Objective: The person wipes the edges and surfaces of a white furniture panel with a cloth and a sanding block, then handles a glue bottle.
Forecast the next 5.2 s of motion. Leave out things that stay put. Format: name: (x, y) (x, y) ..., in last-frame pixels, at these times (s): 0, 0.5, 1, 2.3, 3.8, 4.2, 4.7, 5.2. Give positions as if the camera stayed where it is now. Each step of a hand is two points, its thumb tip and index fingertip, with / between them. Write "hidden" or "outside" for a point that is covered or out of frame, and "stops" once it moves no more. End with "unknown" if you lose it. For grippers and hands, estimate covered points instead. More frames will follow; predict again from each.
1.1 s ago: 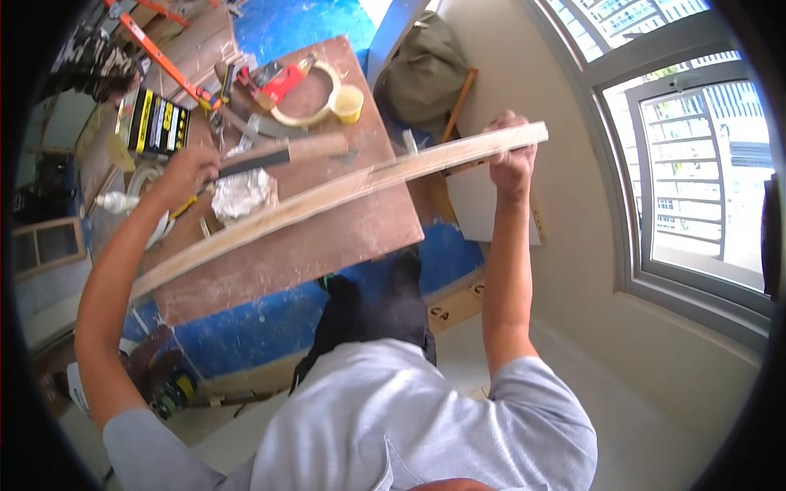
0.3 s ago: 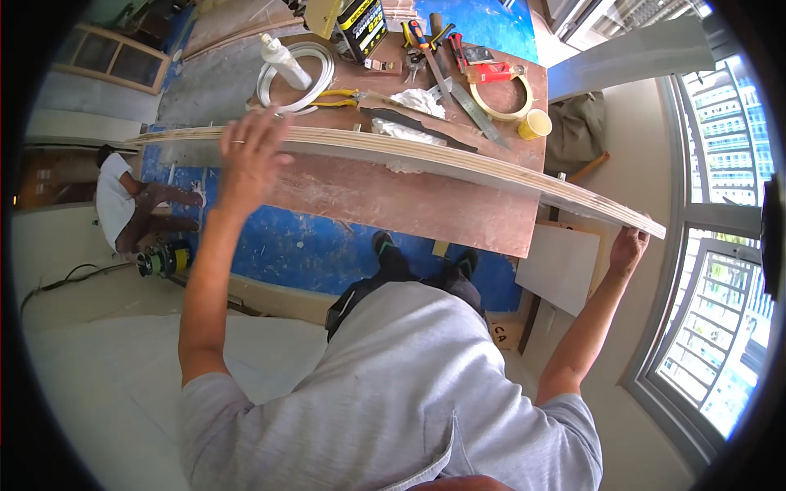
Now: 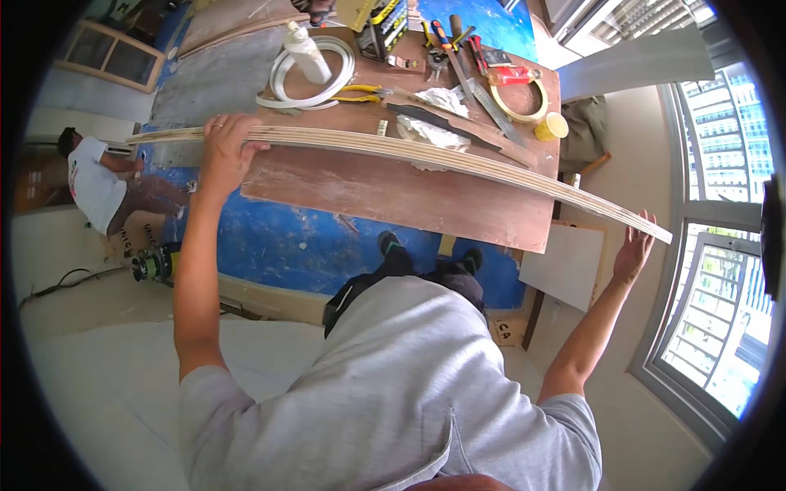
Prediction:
long white plywood panel: (375, 147) (350, 126) (358, 139) (309, 130) (342, 124) (381, 130) stops
white plastic glue bottle: (308, 56) (308, 56) (308, 56) (308, 56) outside (383, 27) (397, 10) (315, 52)
left hand: (260, 141)/(257, 117) (280, 117)/(268, 91) (305, 153)/(297, 115) (150, 136)/(139, 114) outside outside (387, 100)/outside (244, 80)/(307, 62)
right hand: (649, 231)/(653, 217) (573, 175)/(588, 155) (426, 157)/(430, 120) (400, 133)/(412, 96) (340, 95)/(393, 31) (376, 63)/(417, 44) (392, 69)/(422, 39) (389, 38)/(383, 36)

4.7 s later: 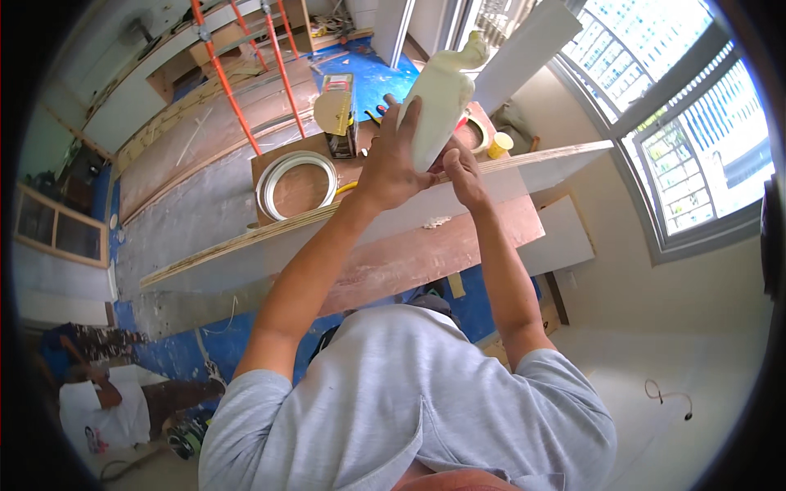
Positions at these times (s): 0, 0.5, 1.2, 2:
white plastic glue bottle: (435, 108) (389, 152) (401, 166) (390, 161)
left hand: (439, 174)/(412, 100) (351, 184)/(362, 165) (406, 221)/(352, 186) (419, 231)/(371, 183)
right hand: (434, 151)/(427, 124) (430, 129)/(405, 130) (439, 133)/(410, 129) (445, 126)/(415, 117)

